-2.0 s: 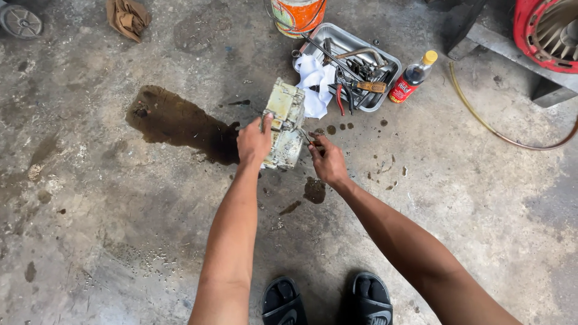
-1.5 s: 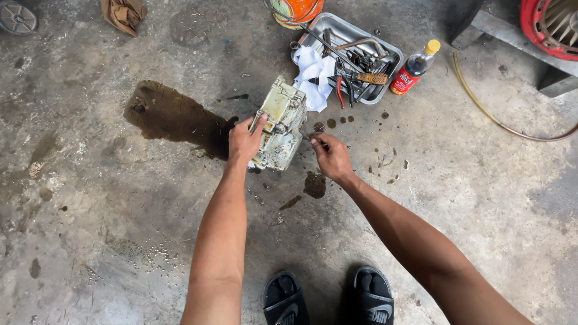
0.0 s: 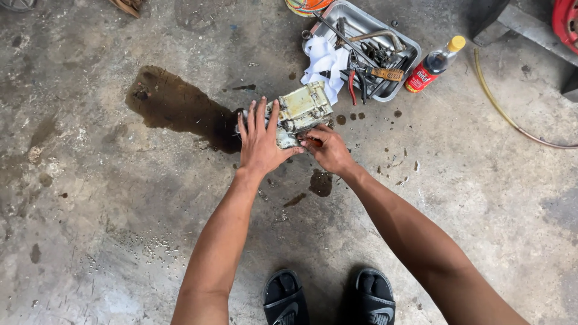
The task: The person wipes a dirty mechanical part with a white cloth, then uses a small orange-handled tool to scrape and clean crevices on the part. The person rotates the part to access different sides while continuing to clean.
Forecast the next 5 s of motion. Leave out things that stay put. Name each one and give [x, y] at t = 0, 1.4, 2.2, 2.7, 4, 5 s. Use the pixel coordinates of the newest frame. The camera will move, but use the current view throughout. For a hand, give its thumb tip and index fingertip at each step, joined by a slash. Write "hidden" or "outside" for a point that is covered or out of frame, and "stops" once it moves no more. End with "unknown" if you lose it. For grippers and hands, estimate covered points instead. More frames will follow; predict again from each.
small orange-handled scraping tool: [312, 142] [312, 148] [310, 143] [312, 142] [314, 145] [330, 148]
left hand: [304, 152]/[275, 103] [292, 144]/[283, 100] stops
right hand: [302, 145]/[302, 143] [305, 152]/[308, 155] [303, 144]/[306, 146] stops

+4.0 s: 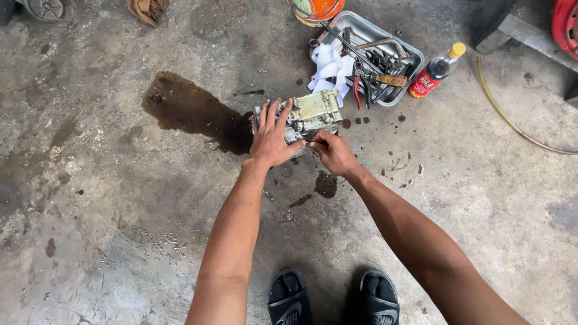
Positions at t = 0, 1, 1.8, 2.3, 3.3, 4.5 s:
small orange-handled scraping tool: [321, 145] [335, 149] stops

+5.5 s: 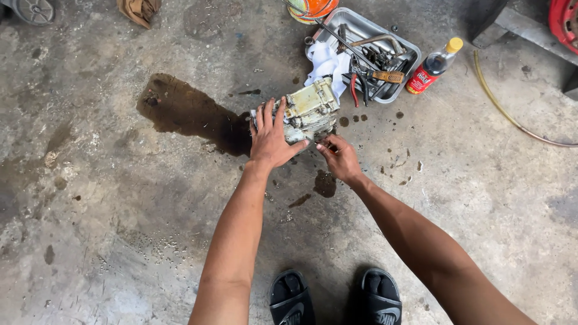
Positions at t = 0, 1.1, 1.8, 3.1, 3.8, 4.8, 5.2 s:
dirty metal engine crankcase: [297, 114] [297, 121] [298, 115] [301, 132] [279, 135] [270, 149] [261, 161]
small orange-handled scraping tool: [333, 150] [330, 149] [353, 143] [352, 144] [329, 167] [316, 193] [306, 212]
left hand: [307, 142]/[284, 100] [298, 156]/[281, 106] [299, 154]/[285, 99] [252, 127]/[253, 131] [232, 125]/[238, 108] [257, 139]/[240, 117] [257, 125]/[246, 123]
right hand: [315, 147]/[323, 149] [318, 144]/[322, 144] [348, 113]/[344, 116] [324, 112]/[345, 103] [326, 124]/[321, 129] [310, 143]/[306, 163] [303, 164]/[289, 186]

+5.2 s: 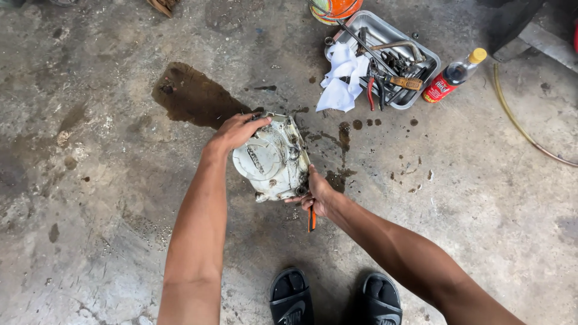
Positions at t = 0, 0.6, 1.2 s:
small orange-handled scraping tool: [312, 211] [305, 217] [324, 187]
left hand: [271, 120]/[259, 118] [280, 121]/[262, 123] [285, 133]/[247, 127]
right hand: [312, 163]/[296, 184] [307, 174]/[291, 194] [306, 159]/[309, 173]

